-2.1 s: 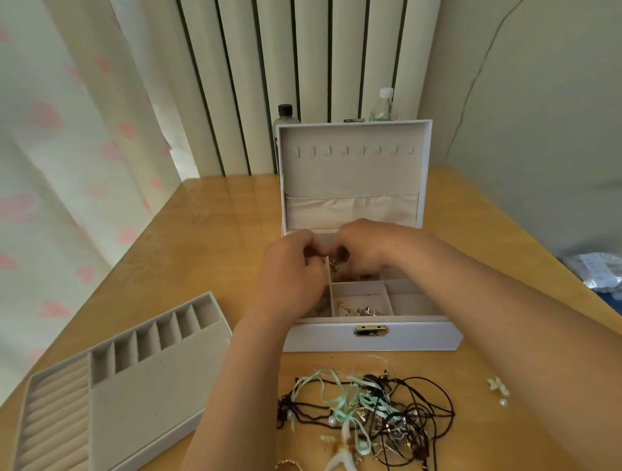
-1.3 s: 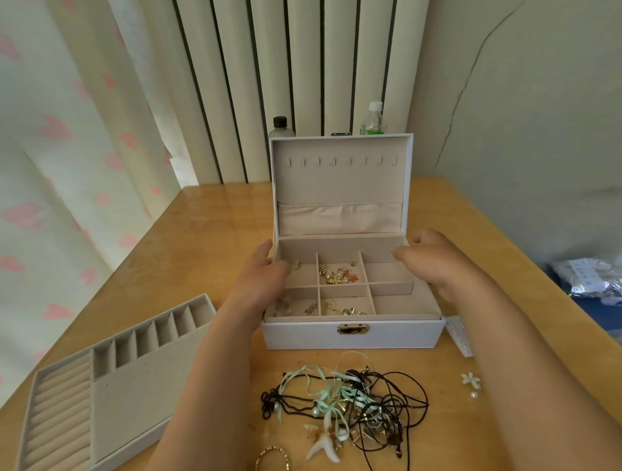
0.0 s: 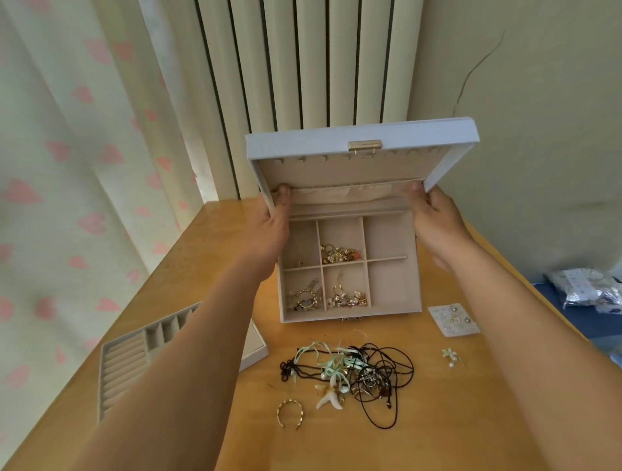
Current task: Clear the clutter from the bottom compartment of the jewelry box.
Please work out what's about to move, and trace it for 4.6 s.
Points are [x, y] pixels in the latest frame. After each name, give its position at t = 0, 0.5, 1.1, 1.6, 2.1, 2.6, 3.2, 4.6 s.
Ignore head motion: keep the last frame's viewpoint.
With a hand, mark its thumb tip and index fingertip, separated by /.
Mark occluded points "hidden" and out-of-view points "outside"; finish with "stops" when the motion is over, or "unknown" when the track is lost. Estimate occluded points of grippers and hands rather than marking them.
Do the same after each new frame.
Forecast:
white jewelry box: [350, 218] [349, 215] [348, 214] [347, 212] [346, 210] [346, 214] [352, 232] hidden
bunch of gold earrings with red flower: [339, 254] hidden hidden [333, 256] [339, 255] [355, 331] [351, 335] [351, 335]
right hand: [413, 180]/[404, 182] [331, 270]/[327, 244] [345, 262]/[329, 245] [339, 264]/[331, 255] [352, 251]/[339, 251] [364, 329]/[354, 320] [412, 249]/[426, 212] unknown

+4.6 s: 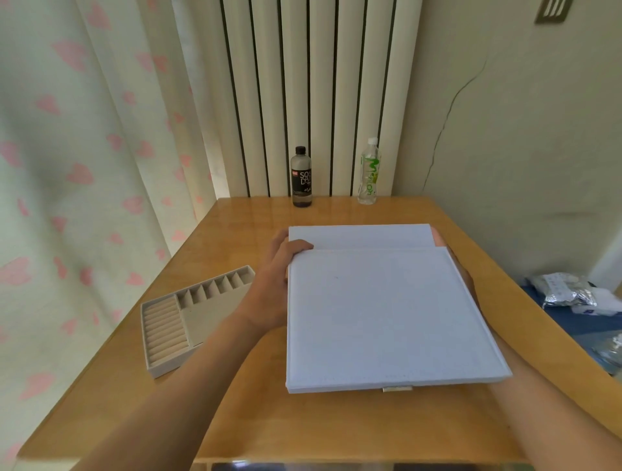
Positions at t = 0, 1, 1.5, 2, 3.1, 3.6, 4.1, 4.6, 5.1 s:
white jewelry box: hidden hidden hidden [362, 196] [344, 183] [348, 188] [343, 216] [336, 214] [335, 211]

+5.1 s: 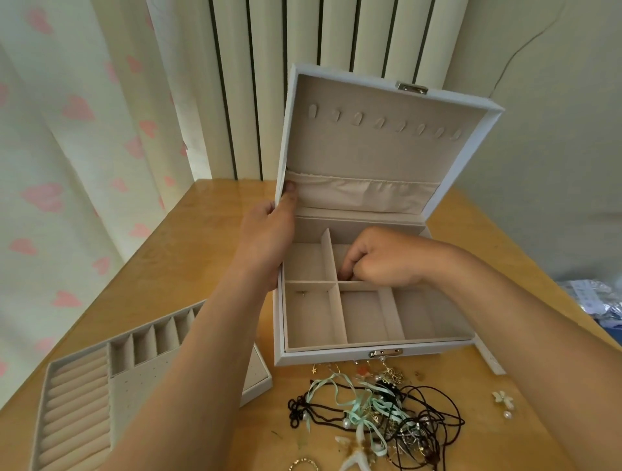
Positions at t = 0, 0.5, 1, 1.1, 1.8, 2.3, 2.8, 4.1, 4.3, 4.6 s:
white jewelry box: [362, 221] [360, 214] [358, 213] [358, 213] [349, 213] [327, 210] [357, 210] [356, 228] [355, 226] [352, 225]
left hand: [293, 177]/[293, 209] [289, 179]/[289, 210] [289, 179]/[281, 213] [288, 180]/[282, 215] [280, 179]/[276, 213] [253, 190]/[265, 215] [282, 176]/[292, 205] [294, 188]/[291, 217] [293, 188]/[290, 216] [288, 189]/[286, 218]
right hand: [359, 271]/[336, 281] [345, 274]/[344, 270] [350, 264]/[347, 267] [347, 261]/[350, 265] [359, 249]/[356, 243] [405, 354]/[394, 341] [356, 265]/[344, 251] [347, 291]/[344, 292] [343, 289]/[341, 287] [346, 279]/[338, 278]

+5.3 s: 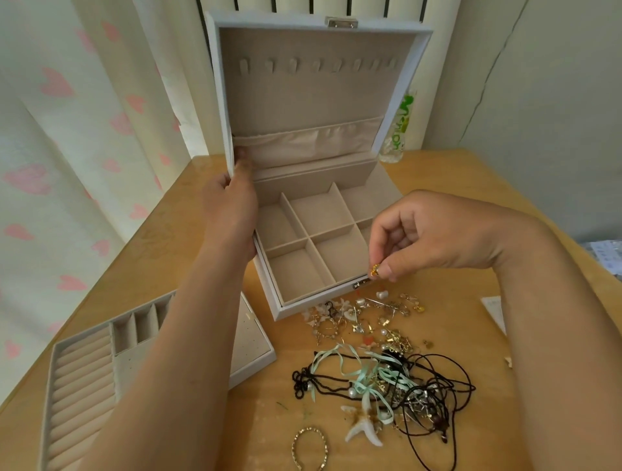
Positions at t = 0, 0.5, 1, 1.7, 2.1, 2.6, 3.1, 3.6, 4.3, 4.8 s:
white jewelry box: [316, 177] [303, 176] [307, 178] [379, 174] [387, 176] [358, 169] [289, 156] [356, 158] [365, 158] [366, 157]
small gold earring: [374, 270] [384, 300] [385, 324] hidden hidden hidden hidden hidden hidden hidden
left hand: [241, 149]/[243, 186] [230, 155]/[228, 185] [232, 155]/[237, 187] [303, 137]/[293, 179] [310, 137]/[301, 179] [275, 136]/[273, 177] [202, 147]/[217, 182] [260, 121]/[245, 173] [278, 120]/[270, 167] [279, 121]/[268, 168]
right hand: [375, 280]/[374, 268] [388, 294]/[380, 294] [394, 309]/[389, 308] [336, 237]/[321, 243] [339, 244]/[303, 251] [377, 217]/[367, 211] [420, 291]/[399, 298] [352, 217]/[328, 217] [354, 235]/[340, 237] [351, 230]/[325, 232]

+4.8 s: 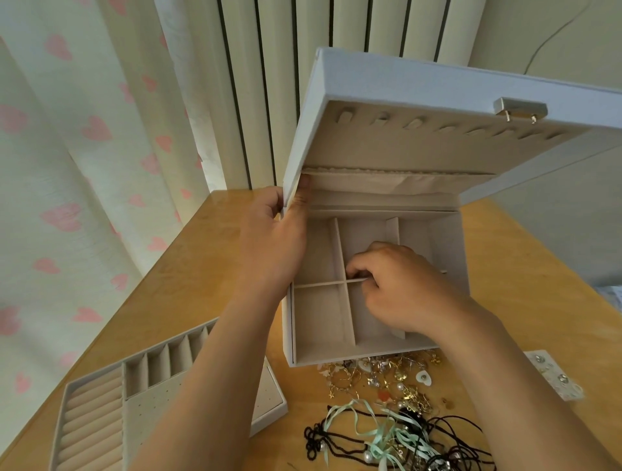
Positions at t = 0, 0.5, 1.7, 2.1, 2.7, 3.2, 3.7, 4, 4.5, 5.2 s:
white jewelry box: [384, 212] [381, 211] [330, 208] [314, 206] [392, 213] [395, 231] [394, 202] [391, 223] [383, 240] [407, 271]
small round stud earring: hidden [362, 274] [406, 286] [440, 333] [500, 418] stops
black cord necklace: [452, 447] [452, 447] [452, 447] [452, 447] [452, 447] [452, 447] [452, 447] [452, 447] [452, 447] outside
left hand: [302, 175]/[289, 219] [301, 178]/[289, 220] [250, 186]/[257, 225] [232, 193]/[241, 225] [284, 170]/[283, 199] [305, 186]/[293, 204] [309, 211]/[326, 221] [318, 268]/[337, 266] [310, 290]/[312, 290] [422, 445]/[412, 425]
right hand: [366, 277]/[340, 277] [372, 270]/[362, 278] [404, 272]/[404, 269] [413, 324]/[407, 322] [490, 187]/[490, 225] [477, 195]/[487, 251] [460, 256]/[446, 246] [451, 267]/[433, 255] [445, 275]/[426, 266] [437, 451]/[458, 460]

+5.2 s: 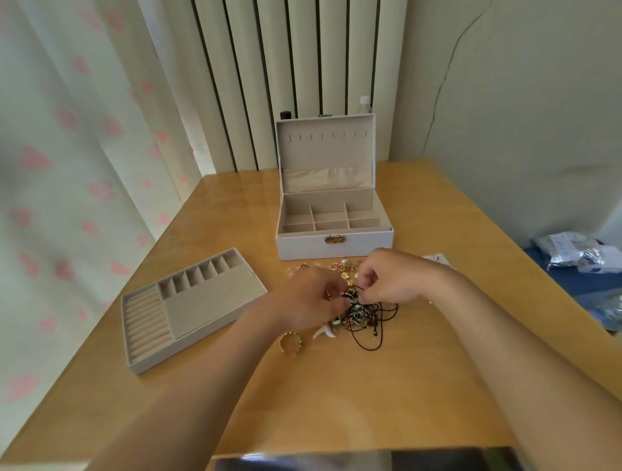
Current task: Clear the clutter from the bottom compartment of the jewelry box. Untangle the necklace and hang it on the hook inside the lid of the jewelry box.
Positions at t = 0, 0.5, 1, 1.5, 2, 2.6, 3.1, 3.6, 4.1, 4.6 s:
black cord necklace: [367, 316] [361, 263] [356, 225] [357, 167] [370, 154] [383, 165] [381, 172] [396, 163] [416, 161] [496, 130]
left hand: [348, 297]/[345, 292] [334, 232]/[337, 238] [322, 193]/[325, 196] [337, 252]/[339, 250] [351, 270]/[360, 277] [340, 295]/[345, 282] [327, 300]/[339, 284] [339, 297]/[339, 289] [335, 278]/[342, 274] [338, 277]/[350, 269]
right hand: [356, 298]/[366, 298] [364, 226]/[368, 232] [368, 151]/[365, 162] [354, 50]/[350, 51] [393, 12]/[374, 4] [408, 25]/[402, 29] [401, 43]/[390, 40] [415, 31]/[410, 28] [444, 33]/[429, 42] outside/[471, 21]

